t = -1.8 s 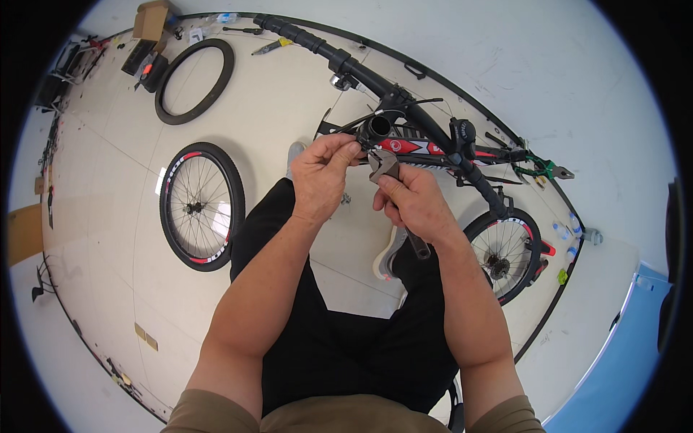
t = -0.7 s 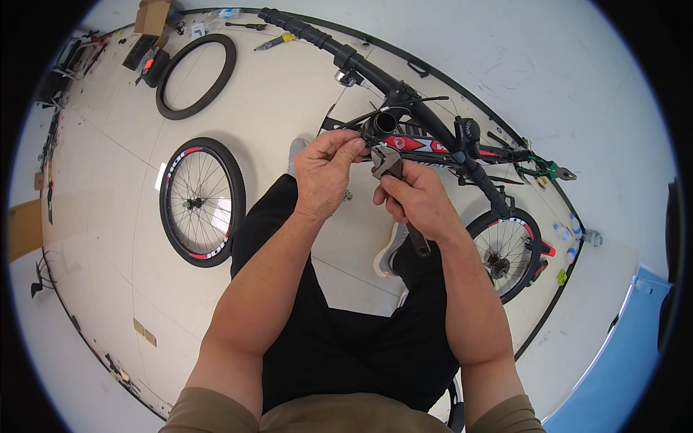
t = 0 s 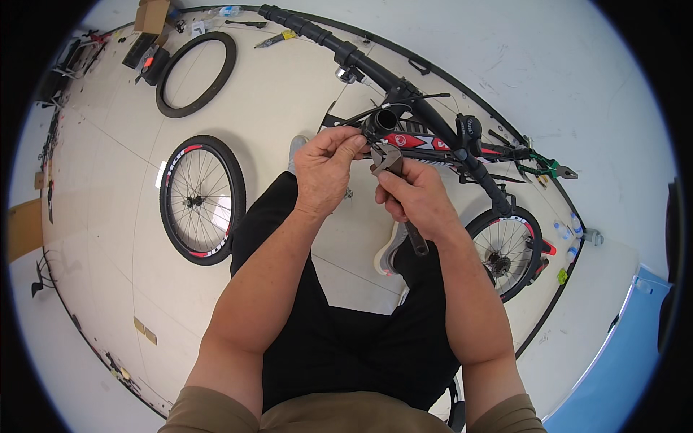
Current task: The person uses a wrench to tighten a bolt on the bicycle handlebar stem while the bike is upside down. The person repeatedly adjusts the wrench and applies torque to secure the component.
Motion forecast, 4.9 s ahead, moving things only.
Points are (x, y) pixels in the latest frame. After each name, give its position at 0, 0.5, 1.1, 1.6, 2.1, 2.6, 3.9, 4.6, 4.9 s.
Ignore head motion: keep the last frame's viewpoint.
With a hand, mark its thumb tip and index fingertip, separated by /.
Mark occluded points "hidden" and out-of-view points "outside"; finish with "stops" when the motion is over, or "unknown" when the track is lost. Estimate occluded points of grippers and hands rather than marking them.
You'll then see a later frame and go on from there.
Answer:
adjustable metal wrench: (400, 196) (400, 195) (401, 180) (401, 201) (400, 205) (403, 206) (400, 206) (394, 207) (392, 208)
right hand: (380, 171)/(379, 182) (382, 171)/(380, 182) (390, 171)/(393, 160) (381, 174)/(378, 185) (386, 173)/(372, 179) stops

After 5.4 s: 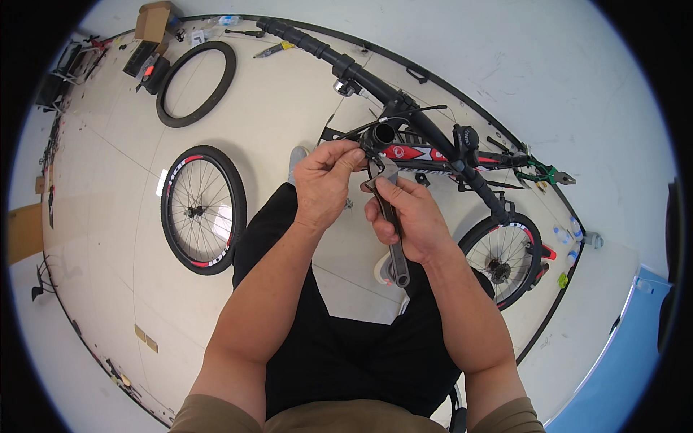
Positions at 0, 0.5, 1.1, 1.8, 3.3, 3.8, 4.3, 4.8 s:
adjustable metal wrench: (392, 220) (392, 220) (389, 220) (388, 219) (392, 208) (394, 214) (396, 209) (396, 205)

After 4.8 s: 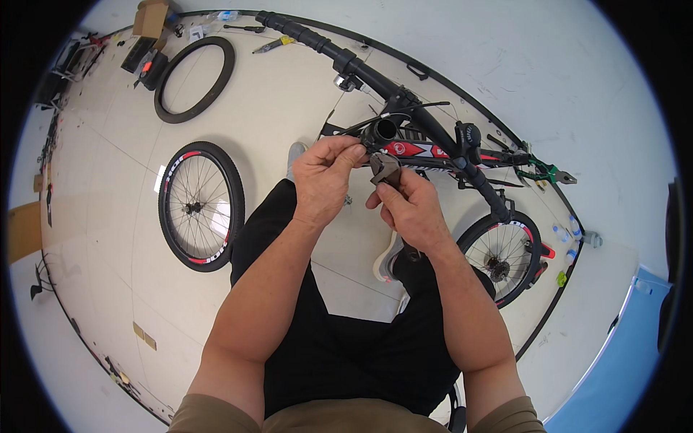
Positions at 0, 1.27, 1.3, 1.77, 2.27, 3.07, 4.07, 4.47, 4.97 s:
adjustable metal wrench: (396, 202) (392, 207) (392, 207) (393, 206) (393, 206) (395, 190) (391, 213) (393, 213) (397, 217)
right hand: (383, 185)/(376, 184) (380, 181)/(374, 182) (380, 181)/(374, 182) (373, 180)/(374, 185) (378, 183)/(376, 185) (388, 183)/(390, 159) (381, 188)/(375, 196) (378, 187)/(373, 200) (380, 187)/(374, 202)

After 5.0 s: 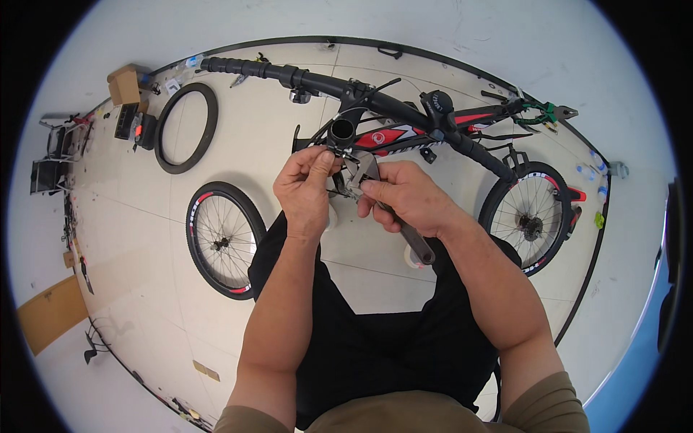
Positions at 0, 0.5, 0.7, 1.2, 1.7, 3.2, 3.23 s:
adjustable metal wrench: (392, 208) (392, 204) (392, 204) (390, 205) (391, 205) (392, 175) (395, 176)
right hand: (366, 183)/(365, 199) (362, 179)/(363, 194) (363, 179)/(364, 193) (371, 180)/(369, 192) (363, 175)/(362, 189) (380, 182)/(384, 151) (379, 183)/(384, 153)

